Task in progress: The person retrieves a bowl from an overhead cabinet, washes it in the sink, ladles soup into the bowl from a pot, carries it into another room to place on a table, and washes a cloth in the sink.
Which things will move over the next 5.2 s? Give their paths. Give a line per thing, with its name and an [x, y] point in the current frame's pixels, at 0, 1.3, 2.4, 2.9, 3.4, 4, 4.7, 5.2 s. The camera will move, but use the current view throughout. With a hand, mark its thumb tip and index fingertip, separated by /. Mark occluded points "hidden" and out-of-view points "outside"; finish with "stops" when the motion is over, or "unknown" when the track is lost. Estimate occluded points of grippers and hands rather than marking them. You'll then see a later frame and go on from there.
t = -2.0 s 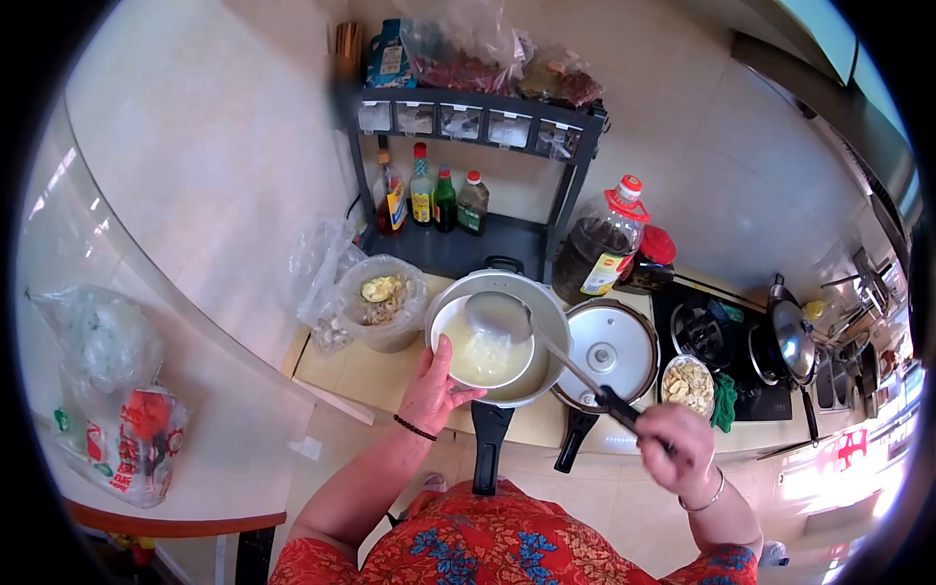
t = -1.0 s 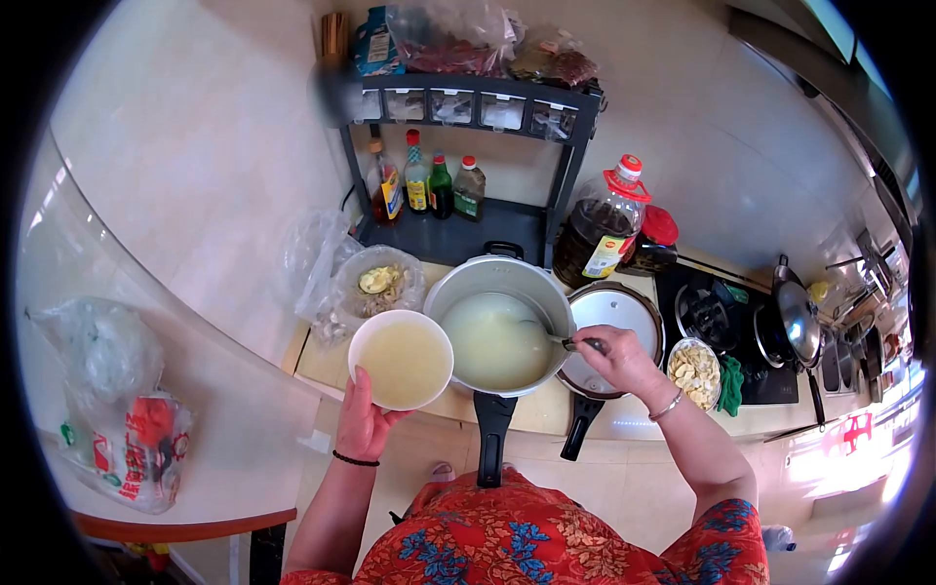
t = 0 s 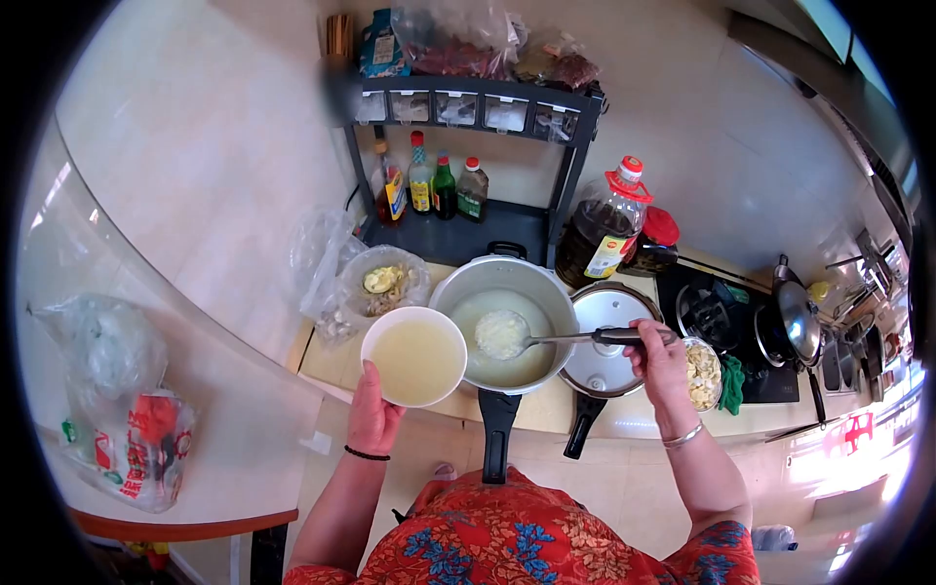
white soup bowl: [414, 357] hidden [421, 354] [418, 360] [435, 357] [462, 332] [473, 306] [461, 324]
metal ladle with black handle: [570, 338] [583, 349] [532, 348] [546, 361] [576, 342] [591, 348] [604, 354] [618, 304]
right hand: [645, 323]/[631, 327] [661, 434]/[663, 418] [557, 371]/[560, 362] [605, 353]/[596, 356] [660, 340]/[647, 341] [662, 346]/[649, 348] [672, 357]/[657, 358] [700, 305]/[683, 307]

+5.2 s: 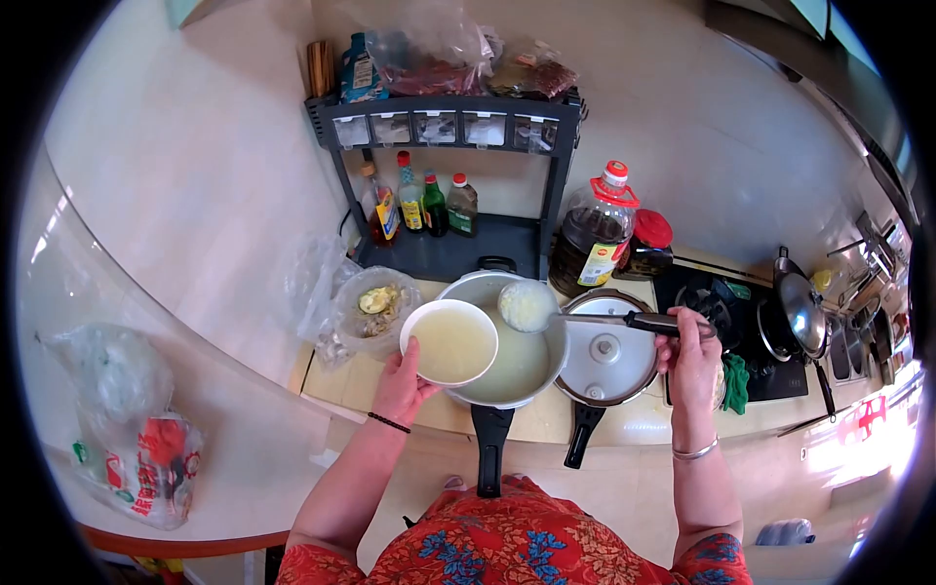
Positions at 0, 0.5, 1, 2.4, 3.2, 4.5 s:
white soup bowl: [449, 342] [471, 339] [463, 347] [357, 579] outside hidden
metal ladle with black handle: [597, 317] [551, 345] [558, 347] [506, 435] hidden hidden
left hand: [412, 338]/[424, 343] [432, 335]/[444, 344] [420, 345]/[436, 342] outside unknown
right hand: [686, 311]/[669, 314] [634, 381]/[632, 367] [589, 410]/[594, 394] [453, 552]/[454, 555] outside [150, 544]/[154, 544]

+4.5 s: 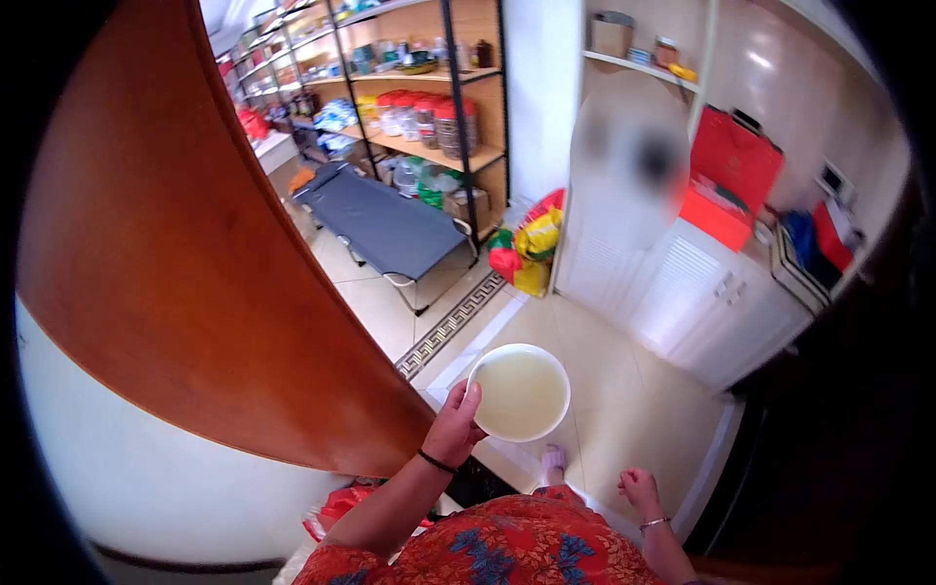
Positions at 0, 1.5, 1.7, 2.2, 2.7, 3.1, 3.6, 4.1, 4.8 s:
white soup bowl: [518, 392] [350, 179] [327, 173] [275, 172] [244, 172] [231, 171] [220, 169] [222, 169] [230, 169]
left hand: [472, 384]/[483, 379] [331, 193]/[336, 200] [310, 185]/[316, 192] [262, 180]/[268, 189] [235, 179]/[240, 187] [222, 177]/[227, 182] [213, 175]/[218, 178] [217, 174]/[221, 176] [226, 173]/[228, 177]
right hand: [622, 473]/[620, 477] [369, 169]/[364, 178] [345, 163]/[341, 172] [289, 165]/[286, 171] [256, 164]/[254, 170] [240, 164]/[239, 169] [228, 165]/[228, 167] [229, 166]/[230, 168] [236, 167]/[237, 168]

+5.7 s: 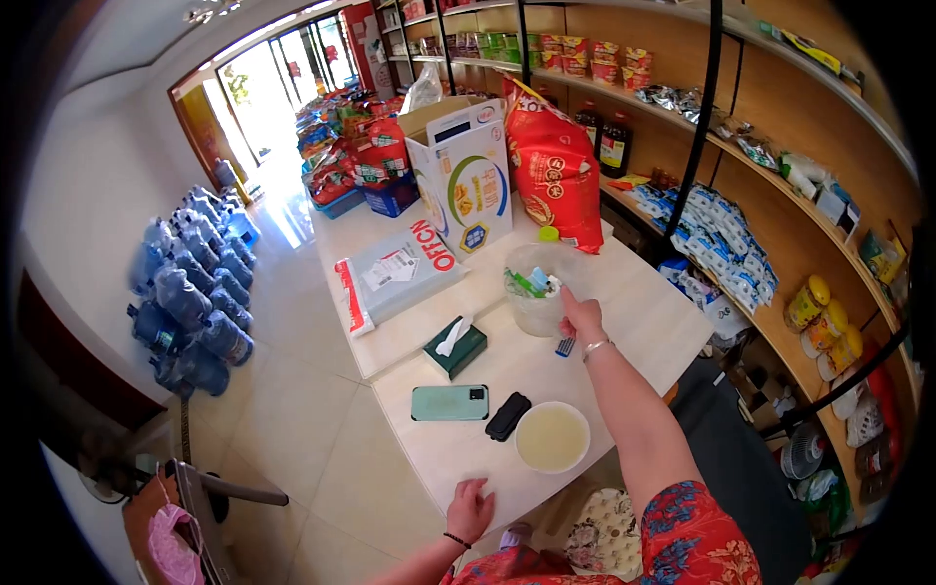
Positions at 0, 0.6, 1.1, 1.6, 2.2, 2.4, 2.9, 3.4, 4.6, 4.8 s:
clear plastic jug: [543, 288] [597, 263] [641, 295] stops
dark green tissue box: [456, 347] [456, 347] [456, 347] [480, 327] stops
blue and red brush: [566, 342] [566, 342] [566, 342] [566, 342] [577, 319] [565, 318] [594, 527] [490, 552] [391, 315] [391, 315]
left hand: [493, 497]/[484, 482] [492, 511]/[490, 497] [463, 379]/[434, 344] [483, 348]/[466, 311] [576, 347]/[560, 331] [556, 335]/[546, 330] [568, 527]/[586, 506] [506, 552]/[505, 546] [456, 345]/[445, 313] [475, 358]/[469, 314]
right hand: [563, 291]/[569, 312] [620, 279]/[617, 288] [680, 307]/[672, 322] [603, 501]/[603, 496] [595, 558]/[593, 557] [597, 567]/[597, 564] [621, 540]/[645, 521] [517, 581]/[517, 564] [496, 544]/[502, 540] [504, 533]/[510, 530]

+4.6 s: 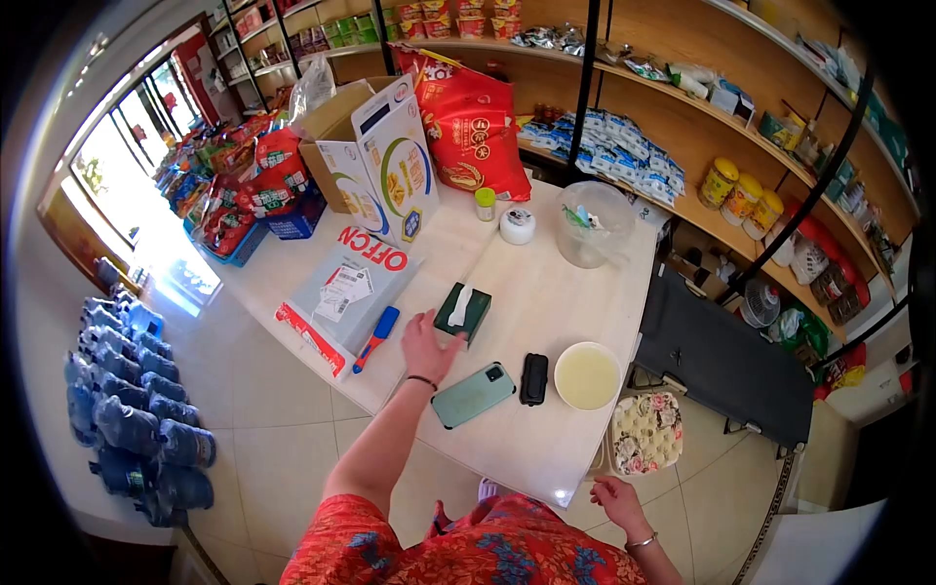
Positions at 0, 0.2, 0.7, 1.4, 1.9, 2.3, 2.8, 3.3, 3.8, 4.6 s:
white soup bowl: [588, 376] [588, 376] [588, 376] [588, 376] [588, 376] [588, 376] [588, 376] [588, 376] [588, 377] [513, 388]
dark green tissue box: [462, 313] [464, 310] [342, 267] [309, 278] stops
mint green phone: [472, 395] [472, 395] [472, 395] [481, 390] [404, 420] [345, 229] [350, 243] [349, 255] stops
small black case: [534, 379] [534, 379] [534, 379] [534, 373] [485, 369] [371, 263] stops
left hand: [456, 337]/[432, 311] [477, 341]/[452, 302] [352, 296]/[325, 265] [474, 421]/[460, 378] [405, 435]/[397, 414] [359, 244]/[349, 253] [364, 251]/[329, 246] [437, 307]/[444, 302] [557, 346]/[566, 361] [476, 370]/[486, 379]
right hand: [595, 489]/[594, 484] [596, 477]/[596, 472] [595, 471]/[593, 468] [509, 408]/[516, 385] [471, 384]/[479, 358] [362, 275]/[370, 253] [373, 308]/[378, 286] [583, 429]/[580, 424] [618, 391]/[617, 383] [546, 395]/[544, 382]

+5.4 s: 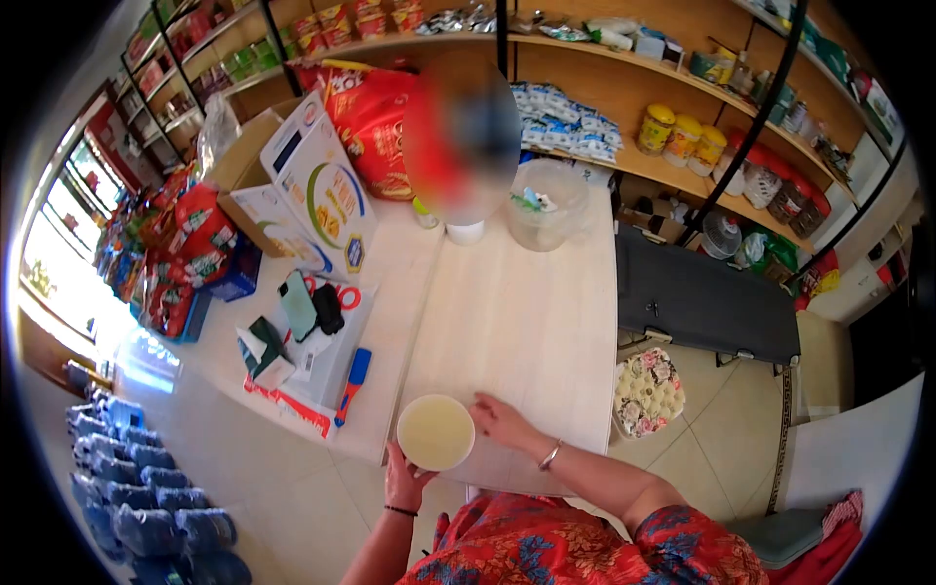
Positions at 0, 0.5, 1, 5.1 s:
clear plastic jug: [546, 205] [547, 204] [661, 405] hidden
left hand: [389, 442]/[411, 435] [365, 479]/[361, 470] [470, 256]/[474, 208] [646, 549]/[650, 533]
right hand: [478, 396]/[479, 383] [559, 210]/[556, 217] [683, 440]/[679, 436] unknown

